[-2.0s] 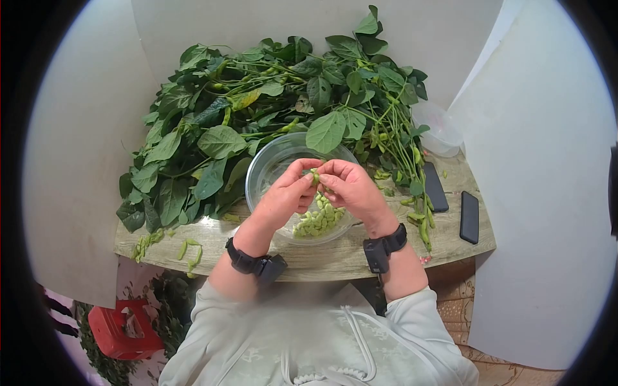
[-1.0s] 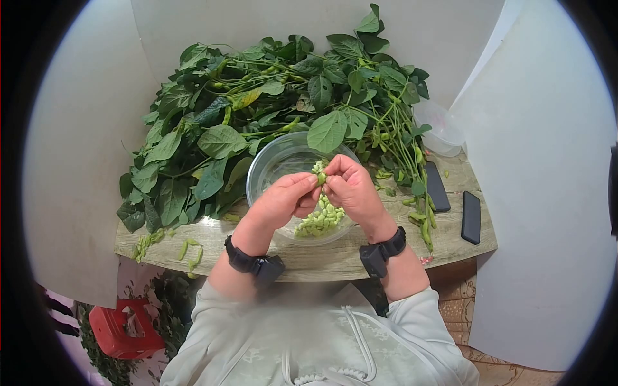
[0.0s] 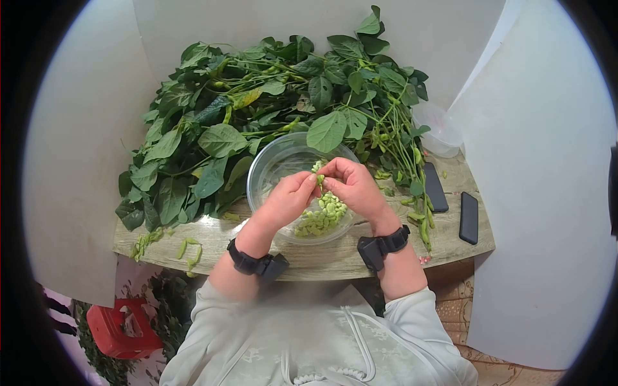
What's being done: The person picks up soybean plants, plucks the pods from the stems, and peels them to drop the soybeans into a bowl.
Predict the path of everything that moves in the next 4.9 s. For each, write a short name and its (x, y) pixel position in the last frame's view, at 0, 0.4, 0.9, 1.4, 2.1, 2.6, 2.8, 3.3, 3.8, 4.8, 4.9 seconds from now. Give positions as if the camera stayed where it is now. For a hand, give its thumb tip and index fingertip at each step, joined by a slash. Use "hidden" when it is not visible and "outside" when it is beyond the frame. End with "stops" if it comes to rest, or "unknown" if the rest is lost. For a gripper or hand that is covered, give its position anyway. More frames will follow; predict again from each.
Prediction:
left hand: (313, 176)/(316, 194) (318, 180)/(314, 185) (321, 186)/(315, 187) (318, 187)/(312, 189) (318, 185)/(316, 185) (318, 186)/(317, 186) (318, 189)/(318, 188) (315, 185)/(313, 181) (312, 175)/(310, 170) (315, 176)/(318, 166) (320, 181)/(324, 180)
right hand: (324, 181)/(318, 175) (324, 180)/(320, 173) (325, 182)/(322, 181) (322, 181)/(323, 182) (322, 178)/(325, 177) (320, 184)/(320, 178) (323, 182)/(322, 178) (326, 181)/(325, 167) (326, 172)/(331, 173) (325, 174)/(326, 172) (324, 174)/(320, 173)

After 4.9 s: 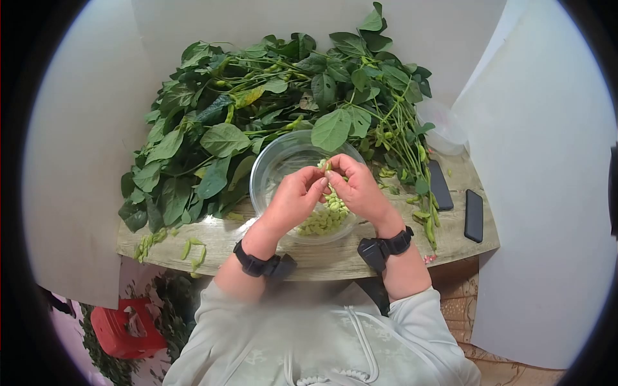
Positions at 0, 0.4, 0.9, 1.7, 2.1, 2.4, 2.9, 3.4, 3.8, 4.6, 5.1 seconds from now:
left hand: (325, 180)/(328, 179) (323, 175)/(321, 186) (317, 176)/(316, 189) (328, 177)/(325, 186) (320, 175)/(317, 179) (322, 178)/(323, 177) (322, 178)/(323, 178) (320, 176)/(317, 184) (322, 178)/(318, 190) (325, 180)/(321, 189) (320, 179)/(318, 181)
right hand: (328, 173)/(325, 172) (327, 170)/(323, 171) (325, 180)/(325, 172) (327, 178)/(328, 174) (393, 138)/(381, 156) (427, 223)/(418, 231) (336, 186)/(328, 157) (329, 185)/(326, 176) (328, 188)/(326, 180) (328, 188)/(328, 186) (336, 179)/(338, 175)

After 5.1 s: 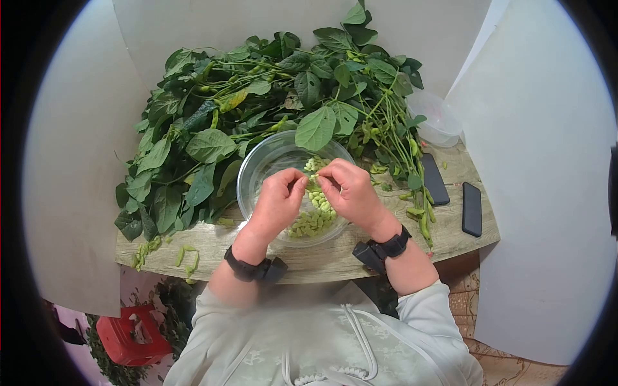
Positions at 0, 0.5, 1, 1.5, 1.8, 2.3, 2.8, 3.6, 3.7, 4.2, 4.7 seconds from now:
green soybean pod: (311, 177) (304, 171) (312, 176) (359, 180) hidden hidden hidden hidden hidden hidden hidden
leafy soybean stem: hidden hidden hidden hidden hidden (383, 120) (376, 120) (367, 124) (369, 124) (370, 130) (377, 132)
left hand: (305, 180)/(304, 182) (300, 175)/(300, 169) (310, 183)/(310, 172) (311, 180)/(305, 150) (318, 185)/(310, 152) (316, 185)/(308, 156) (313, 183)/(311, 160) (360, 149)/(355, 140) (361, 146)/(356, 140) (349, 126)/(353, 134) (354, 152)/(348, 161)
right hand: (320, 180)/(322, 175) (329, 180)/(332, 174) (321, 180)/(321, 165) (363, 175)/(362, 174) (400, 222)/(411, 226) (373, 139)/(380, 123) (370, 137)/(375, 123) (366, 141)/(368, 135) (367, 141)/(370, 135) (361, 144)/(366, 143) (368, 141)/(374, 153)

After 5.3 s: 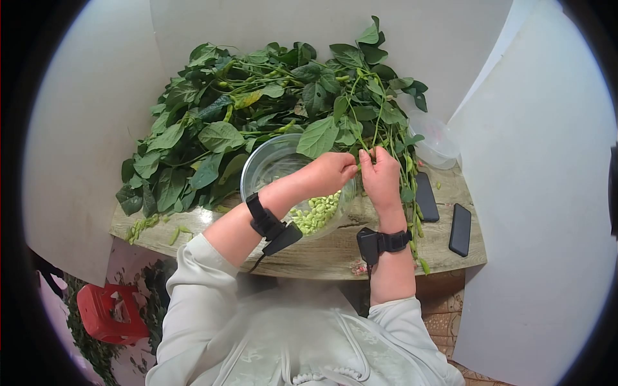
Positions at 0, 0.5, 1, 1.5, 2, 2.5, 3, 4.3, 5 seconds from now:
leafy soybean stem: (372, 143) (391, 131) (455, 120) (422, 151) (408, 162) (385, 167) (385, 250) hidden hidden
green soybean pod: (358, 168) hidden hidden hidden hidden hidden hidden hidden (307, 168)
left hand: (356, 171)/(350, 175) (345, 178)/(342, 178) (340, 187)/(337, 189) (330, 178)/(328, 183) (318, 177)/(319, 182) (317, 178)/(316, 181) (318, 179)/(317, 181) (322, 183)/(323, 184) (306, 166)/(305, 177)
right hand: (361, 152)/(370, 160) (394, 140)/(398, 154) (483, 151)/(466, 150) (449, 164)/(438, 164) (440, 169)/(444, 155) (419, 160)/(407, 157) (418, 215)/(407, 219) (394, 271)/(404, 266) (310, 177)/(310, 169)

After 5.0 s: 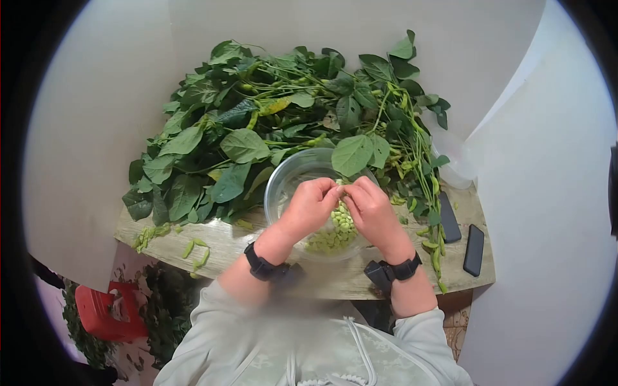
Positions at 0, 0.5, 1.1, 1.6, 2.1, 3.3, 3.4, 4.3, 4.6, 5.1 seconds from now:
green soybean pod: (343, 190) (349, 191) (356, 215) hidden hidden (356, 190) (355, 190) (359, 194) stops
left hand: (342, 188)/(338, 198) (348, 196)/(341, 203) (357, 221)/(346, 224) (360, 208)/(345, 216) (361, 192)/(352, 205) (353, 184)/(353, 193) (350, 181)/(353, 188) (355, 191)/(355, 186) (358, 194)/(359, 195) (358, 201)/(353, 211)
right hand: (346, 200)/(347, 193) (353, 207)/(355, 206) (356, 224)/(360, 228) (363, 210)/(367, 212) (363, 203)/(369, 207) (376, 205)/(377, 201) (388, 195)/(389, 190) (359, 211)/(376, 184) (364, 206)/(370, 201) (363, 202)/(362, 200)

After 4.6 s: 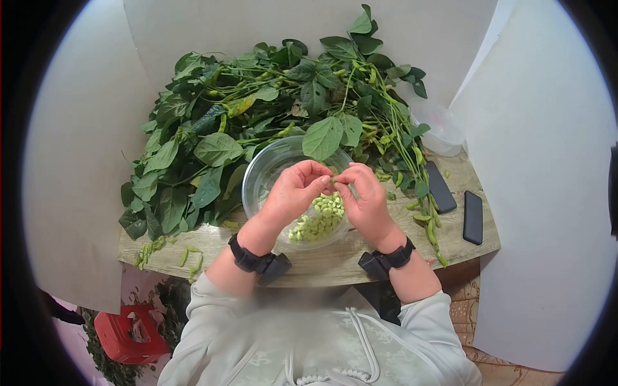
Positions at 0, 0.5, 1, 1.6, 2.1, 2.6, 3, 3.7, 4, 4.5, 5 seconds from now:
green soybean pod: (333, 179) (334, 178) (334, 183) (333, 187) (333, 190) hidden hidden hidden (335, 193) hidden hidden
left hand: (328, 175)/(330, 176) (330, 183)/(328, 193) (330, 190)/(331, 184) (328, 193)/(328, 191) (327, 197)/(325, 199) (328, 200)/(323, 203) (330, 202)/(323, 206) (327, 201)/(324, 203) (332, 198)/(332, 202) (328, 188)/(328, 196) (328, 182)/(333, 186)
right hand: (336, 187)/(341, 181) (335, 183)/(335, 181) (336, 185)/(331, 179) (335, 190)/(331, 185) (333, 192)/(330, 189) (333, 194)/(331, 193) (336, 195)/(332, 194) (336, 195)/(332, 194) (337, 194)/(330, 192) (334, 187)/(324, 181) (339, 192)/(329, 172)

